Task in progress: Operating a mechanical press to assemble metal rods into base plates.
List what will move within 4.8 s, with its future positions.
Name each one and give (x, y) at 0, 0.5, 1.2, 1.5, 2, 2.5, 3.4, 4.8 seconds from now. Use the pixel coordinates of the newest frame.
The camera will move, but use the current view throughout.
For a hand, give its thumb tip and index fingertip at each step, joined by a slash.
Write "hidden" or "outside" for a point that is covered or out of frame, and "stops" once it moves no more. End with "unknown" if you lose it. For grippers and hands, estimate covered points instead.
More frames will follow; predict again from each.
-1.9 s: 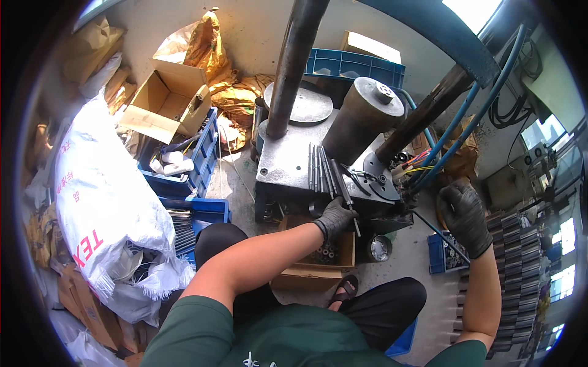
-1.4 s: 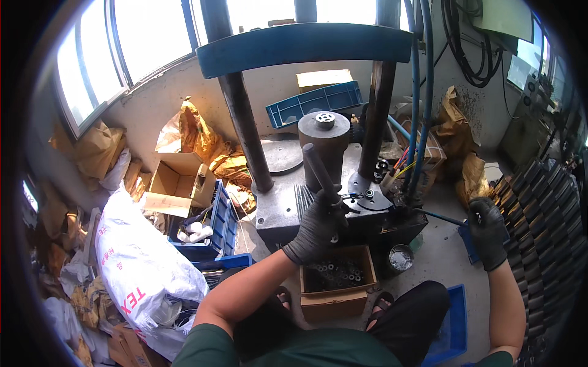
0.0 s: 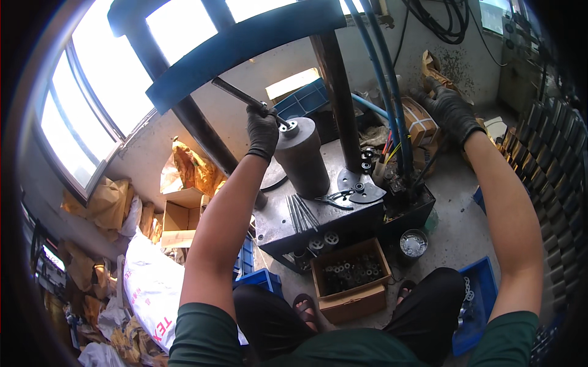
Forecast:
thick steel sleeve tube: (237, 94) (248, 82) (265, 68) (273, 72) (274, 71) (274, 72) (276, 86) (277, 88)
blue lever with ball knob: (430, 161) (429, 161) (443, 199) (437, 201) (445, 221) (441, 218) (438, 178) (444, 217)
left hand: (274, 110)/(264, 106) (278, 104)/(269, 101) (285, 101)/(280, 98) (293, 105)/(290, 105) (292, 105)/(289, 107) (292, 107)/(289, 107) (294, 110)/(292, 108) (287, 101)/(288, 104)
right hand: (414, 95)/(429, 84) (431, 103)/(432, 102) (467, 210)/(458, 189) (459, 222)/(449, 210) (458, 262)/(461, 262) (457, 257)/(465, 257) (453, 128)/(447, 118) (460, 260)/(457, 255)

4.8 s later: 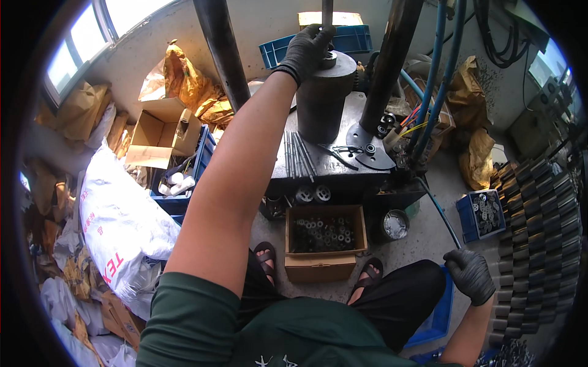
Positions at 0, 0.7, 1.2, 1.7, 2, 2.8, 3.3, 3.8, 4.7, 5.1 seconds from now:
thick steel sleeve tube: (327, 13) (326, 13) (328, 12) (326, 13) (325, 14) (332, 111) (326, 170) stops
thin steel shaft: hidden hidden hidden hidden hidden hidden (327, 224) (324, 221) (286, 149) (255, 138)
perforated round metal disc: (328, 60) (328, 60) (328, 60) (328, 60) (328, 60) (335, 169) (336, 225) (336, 240) (303, 162) (267, 145)
blue lever with ball knob: (442, 215) (443, 211) (445, 211) (443, 202) (460, 167) (460, 168) (459, 201) stops
left hand: (335, 30)/(330, 34) (332, 32)/(332, 39) (333, 33)/(333, 40) (330, 33)/(330, 35) (333, 34)/(333, 34) (334, 161)/(355, 158) (336, 195)/(342, 203) (336, 208)/(341, 213) (313, 166)/(314, 156) (256, 129)/(256, 131)
right hand: (451, 264)/(448, 257) (458, 257)/(453, 246) (461, 253)/(455, 245) (467, 236)/(464, 225) (498, 120)/(496, 113) (483, 123)/(489, 116) (374, 218)/(375, 202) (360, 201)/(359, 196) (359, 179)/(337, 190) (347, 191)/(337, 193)

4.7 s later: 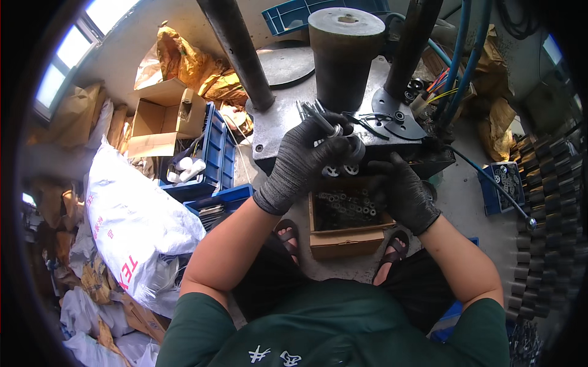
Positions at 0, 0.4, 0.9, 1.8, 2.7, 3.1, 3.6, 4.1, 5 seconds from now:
thin steel shaft: (322, 121) (271, 109) (262, 113) (259, 107) stops
perforated round metal disc: (335, 135) (285, 116) (270, 113) (276, 104) stops
thin steel shaft: (305, 123) (305, 123) (305, 123) (305, 123) (305, 123) (305, 123) (305, 123) (305, 123) (296, 139)
left hand: (347, 139)/(346, 127) (270, 99)/(270, 102) (266, 116)/(259, 113) (279, 101)/(268, 106) (316, 148)/(311, 132) (310, 147)/(312, 137) (310, 155)/(312, 142) (310, 158)/(311, 145) (288, 113)/(290, 112)
right hand: (394, 152)/(368, 164) (381, 165)/(368, 167) (379, 174)/(369, 173) (371, 179)/(363, 178) (375, 223)/(376, 217) (358, 215)/(356, 206) (365, 221)/(365, 217) (368, 218)/(369, 214) (396, 156)/(384, 151)

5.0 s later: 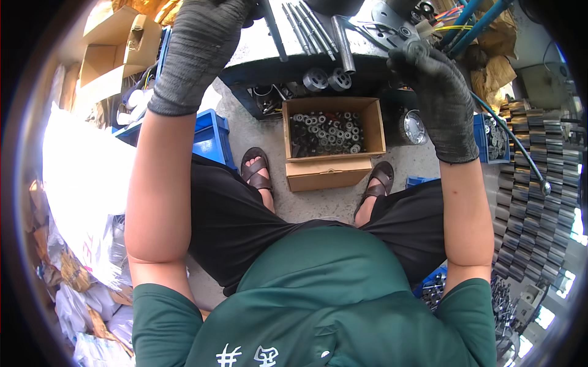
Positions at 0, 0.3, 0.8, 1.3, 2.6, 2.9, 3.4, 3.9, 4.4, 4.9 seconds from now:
thin steel shaft: (274, 29) (375, 59) (376, 68) (392, 100) (380, 98) (389, 89) (402, 73) (472, 108) (434, 118) (440, 114)
small metal bearing ring: (416, 49) (409, 51) (398, 55) (420, 52) (411, 68) (420, 65) (392, 75) (471, 103) (436, 107) (443, 101)
left hand: outside outside/(370, 8) (394, 108)/(396, 86) (390, 134)/(385, 108) (375, 117)/(373, 93) (377, 114)/(380, 88) (373, 108)/(376, 84) (233, 141)/(235, 135) (254, 157)/(254, 154) (250, 151)/(246, 148)
right hand: (415, 65)/(395, 58) (414, 60)/(391, 53) (405, 62)/(386, 59) (424, 65)/(414, 53) (425, 63)/(401, 46) (437, 66)/(410, 46) (409, 70)/(385, 56) (481, 97)/(464, 81) (428, 116)/(423, 109) (439, 113)/(433, 104)

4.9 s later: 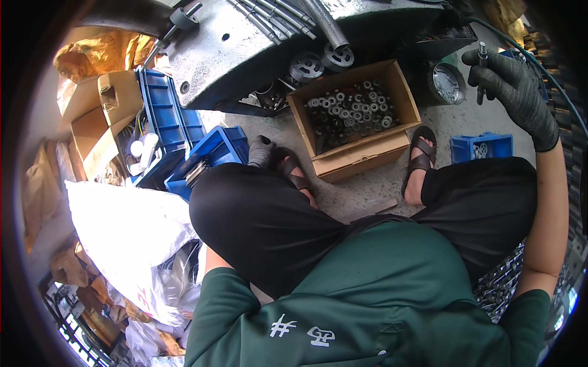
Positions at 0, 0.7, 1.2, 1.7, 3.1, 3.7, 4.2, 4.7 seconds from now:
thin steel shaft: (481, 73) (481, 72) (489, 74) (489, 77) (518, 169) (485, 202) (478, 198) hidden
left hand: (279, 149)/(274, 146) (297, 150)/(289, 147) (289, 150)/(284, 148) (289, 151)/(286, 149) (114, 134)/(117, 123) (128, 128)/(124, 119) (130, 128)/(134, 119) (130, 130)/(131, 124)
right hand: (482, 74)/(470, 60) (483, 79)/(470, 59) (488, 76)/(477, 58) (485, 73)/(474, 64) (521, 156)/(513, 152) (483, 204)/(484, 197) (475, 203)/(474, 198) (475, 202)/(474, 195)

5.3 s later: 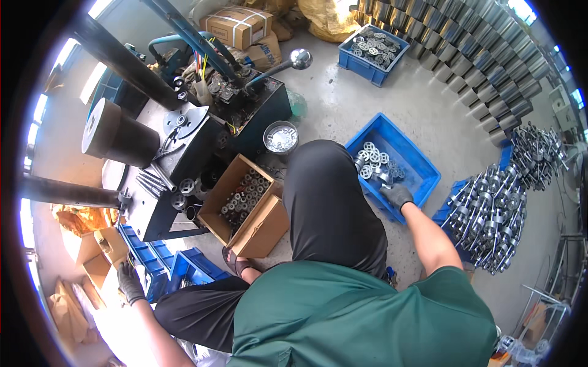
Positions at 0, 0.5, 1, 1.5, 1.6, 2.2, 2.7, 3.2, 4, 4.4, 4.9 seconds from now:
thin steel shaft: hidden hidden hidden hidden (291, 131) (236, 172) (212, 193) (203, 183) (206, 180) (206, 179) (203, 202)
small metal bearing ring: hidden hidden hidden hidden hidden hidden (209, 191) (189, 177) (188, 172) (188, 171) (184, 188)
perforated round metal disc: hidden hidden (393, 174) (316, 110) (246, 123) (167, 197) (180, 147) (176, 153) (89, 116) (84, 125) (84, 125)
left hand: (122, 268)/(122, 262) (107, 241)/(106, 234) (170, 218)/(170, 210) (200, 215)/(196, 203) (215, 214)/(212, 202) (217, 202)/(214, 189) (225, 202)/(228, 195) (202, 184)/(208, 181) (199, 177)/(199, 174) (198, 174)/(192, 168) (196, 195)/(184, 178)
right hand: (382, 190)/(388, 192) (397, 179)/(395, 189) (400, 172)/(401, 177) (314, 107)/(317, 111) (254, 122)/(254, 123) (175, 212)/(167, 187) (184, 156)/(183, 136) (183, 151)/(180, 134) (89, 118)/(95, 102) (103, 107)/(101, 96) (281, 67)/(275, 62)

